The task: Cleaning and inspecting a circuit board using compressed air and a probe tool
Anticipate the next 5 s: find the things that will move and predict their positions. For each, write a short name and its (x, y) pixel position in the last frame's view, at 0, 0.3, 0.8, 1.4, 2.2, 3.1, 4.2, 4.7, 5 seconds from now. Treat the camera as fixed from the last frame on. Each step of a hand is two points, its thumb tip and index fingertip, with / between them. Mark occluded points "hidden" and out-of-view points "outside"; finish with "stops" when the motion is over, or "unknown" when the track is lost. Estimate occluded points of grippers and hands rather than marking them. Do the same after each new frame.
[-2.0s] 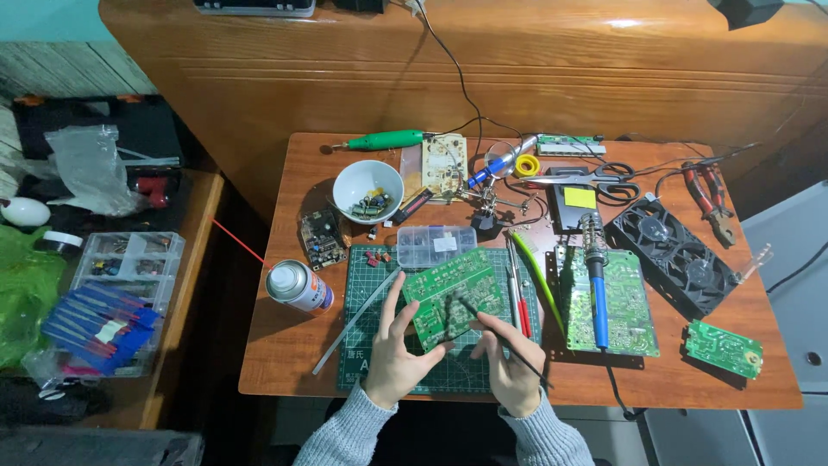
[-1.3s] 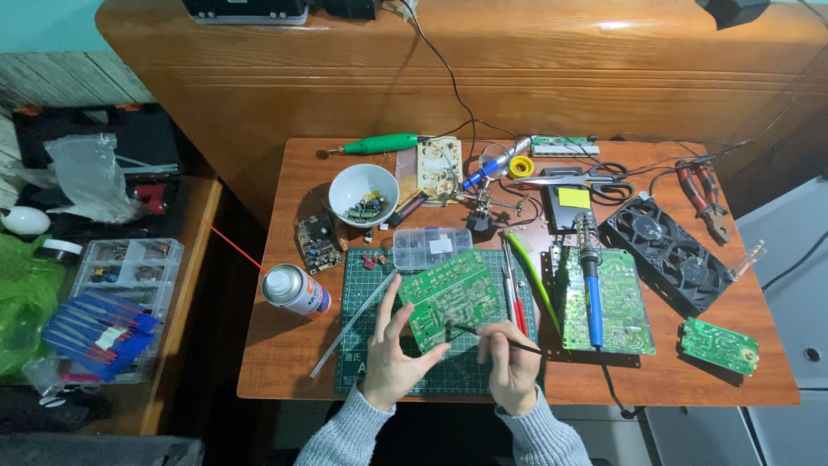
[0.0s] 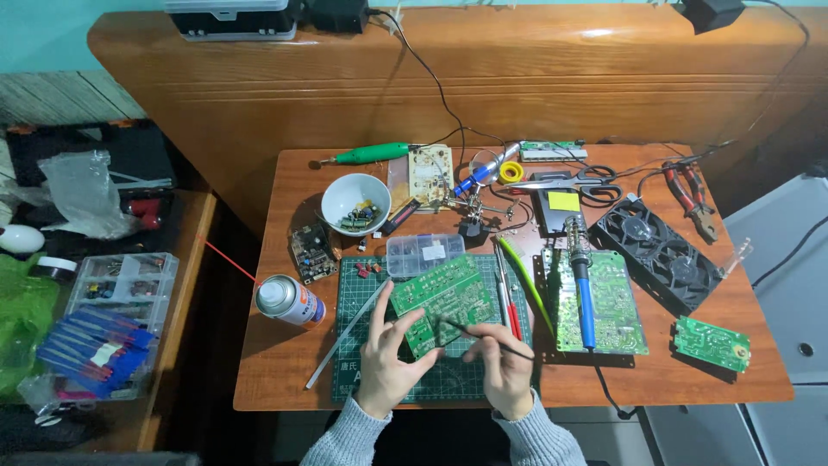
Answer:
thin black brush probe tool: (489, 340) (498, 342) (501, 342) (501, 339) (496, 342) (516, 337) (503, 337) stops
left hand: (439, 350)/(423, 313) (440, 346)/(422, 318) (433, 316)/(413, 284) (432, 312)/(424, 286) (445, 344)/(419, 289) (442, 339)/(422, 300) (440, 336)/(424, 303) stops
right hand: (488, 337)/(471, 327) (509, 336)/(484, 337) (508, 334)/(485, 335) (513, 335)/(490, 332) (502, 340)/(484, 336) (504, 326)/(490, 322) (505, 330)/(482, 336) (497, 328)/(478, 330) (496, 326)/(478, 332)

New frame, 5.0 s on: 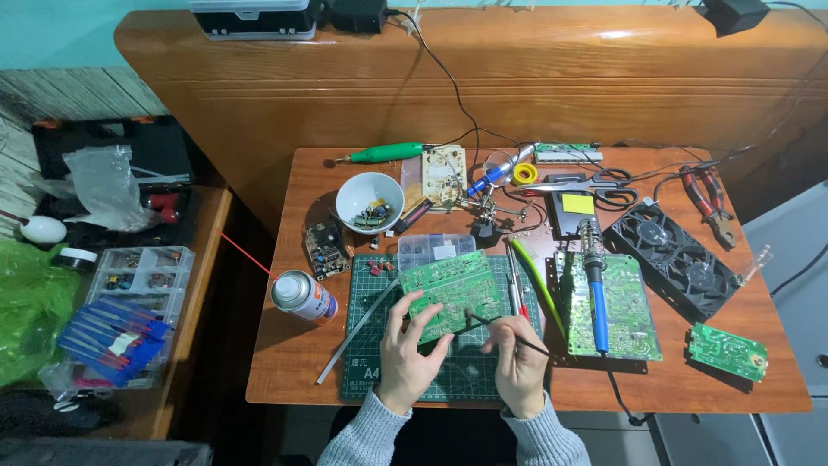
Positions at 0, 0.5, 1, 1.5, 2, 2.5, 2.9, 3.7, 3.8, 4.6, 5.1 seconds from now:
thin black brush probe tool: (511, 335) (522, 337) (521, 339) (520, 334) (521, 335) stops
right hand: (507, 327)/(488, 333) (526, 331)/(503, 333) (512, 330)/(493, 332) (522, 327)/(503, 333) (522, 330)/(500, 336) (516, 328)/(497, 327) (531, 336)/(505, 348) (524, 333)/(502, 340) (522, 330)/(503, 329) (519, 324)/(505, 321) (527, 333)/(504, 340)

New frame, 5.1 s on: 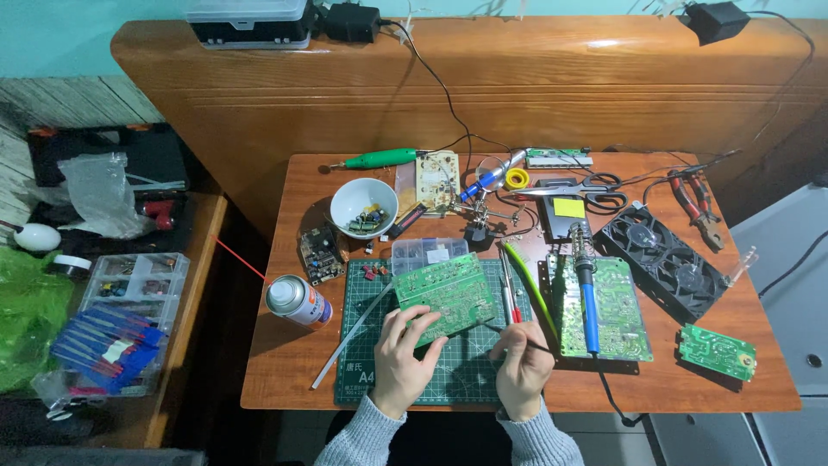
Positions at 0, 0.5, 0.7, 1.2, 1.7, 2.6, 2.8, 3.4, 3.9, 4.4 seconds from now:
thin black brush probe tool: (519, 338) (513, 348) (503, 346) (515, 338) (511, 336) (501, 336) (488, 341) (498, 347) (517, 343) (517, 332)
right hand: (520, 334)/(497, 341) (504, 338)/(484, 334) (492, 335)/(474, 337) (513, 331)/(492, 333) (506, 329)/(487, 331) (496, 334)/(481, 326) (481, 335)/(463, 323) (490, 335)/(468, 336) (516, 335)/(491, 327) (515, 325)/(494, 317)

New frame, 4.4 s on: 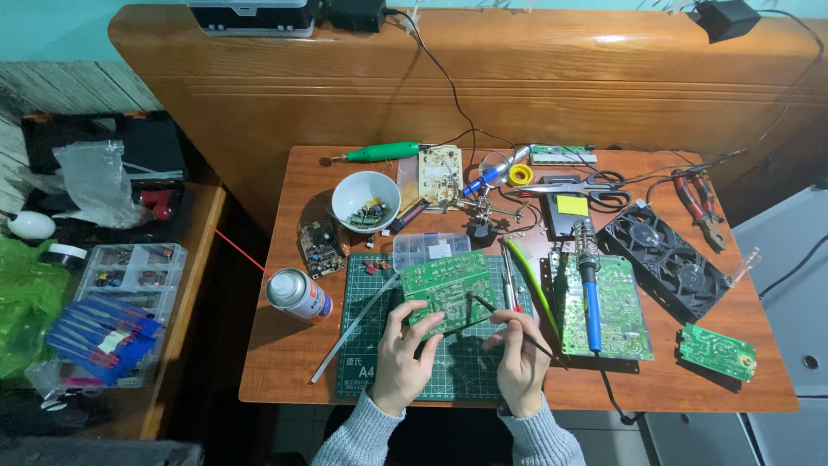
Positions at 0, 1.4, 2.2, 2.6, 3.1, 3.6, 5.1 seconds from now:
thin black brush probe tool: (519, 330) (507, 338) (494, 342) (492, 338) (492, 338) (499, 341) (493, 337)
left hand: (439, 335)/(438, 313) (445, 335)/(426, 300) (438, 330)/(427, 301) (438, 330)/(427, 301) (440, 331)/(432, 307) stops
right hand: (518, 323)/(496, 314) (506, 332)/(485, 323) (489, 334)/(471, 327) (486, 331)/(469, 325) (488, 332)/(470, 326) (495, 335)/(476, 327) (487, 332)/(473, 320)

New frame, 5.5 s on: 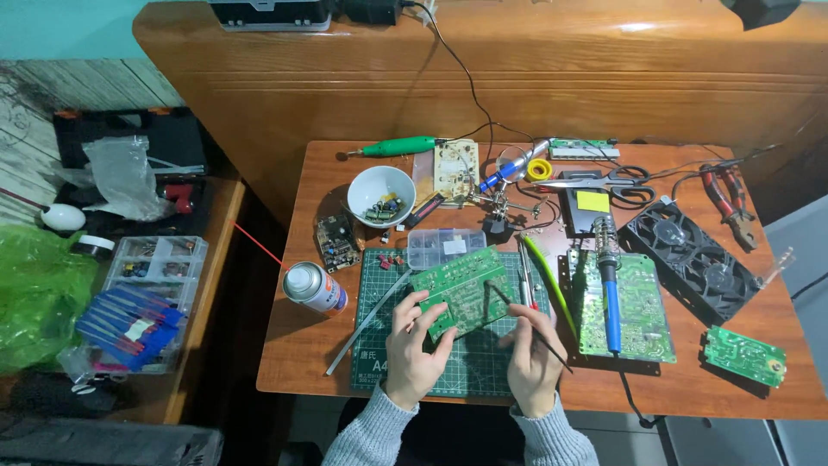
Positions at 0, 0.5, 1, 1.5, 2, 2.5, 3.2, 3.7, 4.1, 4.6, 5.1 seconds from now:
green rectangular circuit board: (462, 294) (463, 292) (462, 292) (461, 294) (464, 323) (469, 332) (477, 316) (464, 294) (453, 286) stops
thin black brush probe tool: (529, 326) (522, 328) (522, 328) (531, 328) (531, 331) (523, 324) (549, 338) (531, 338) (524, 336) (514, 338) (510, 339)
left hand: (454, 329)/(443, 306) (453, 328)/(444, 306) (454, 328)/(444, 306) (446, 326)/(435, 302) (416, 316)/(389, 288) (427, 303)/(388, 274) (457, 339)/(429, 285) (445, 317)/(427, 273) (451, 319)/(433, 275) (467, 329)/(439, 277) (470, 332)/(436, 279)
right hand: (526, 318)/(512, 308) (515, 321)/(500, 312) (517, 319)/(501, 311) (528, 321)/(515, 307) (527, 327)/(519, 308) (494, 326)/(506, 305) (516, 317)/(523, 309) (518, 332)/(516, 313) (508, 327)/(503, 318) (503, 329)/(495, 313) (499, 329)/(487, 316)

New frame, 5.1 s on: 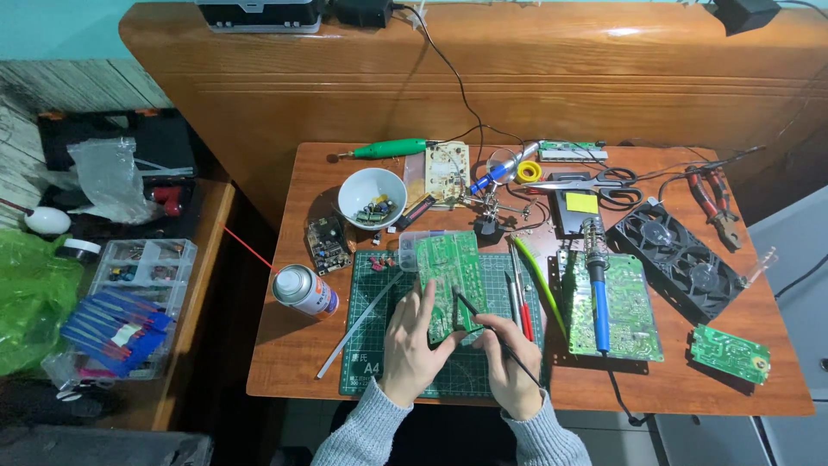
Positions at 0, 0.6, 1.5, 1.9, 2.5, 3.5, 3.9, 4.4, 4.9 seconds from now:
right hand: (489, 330)/(477, 317) (498, 330)/(484, 326) (510, 331)/(492, 333) (495, 331)/(481, 329) (492, 334)/(474, 327) (507, 332)/(485, 331) (501, 331)/(483, 325) (496, 332)/(481, 317) (514, 342)/(490, 329)

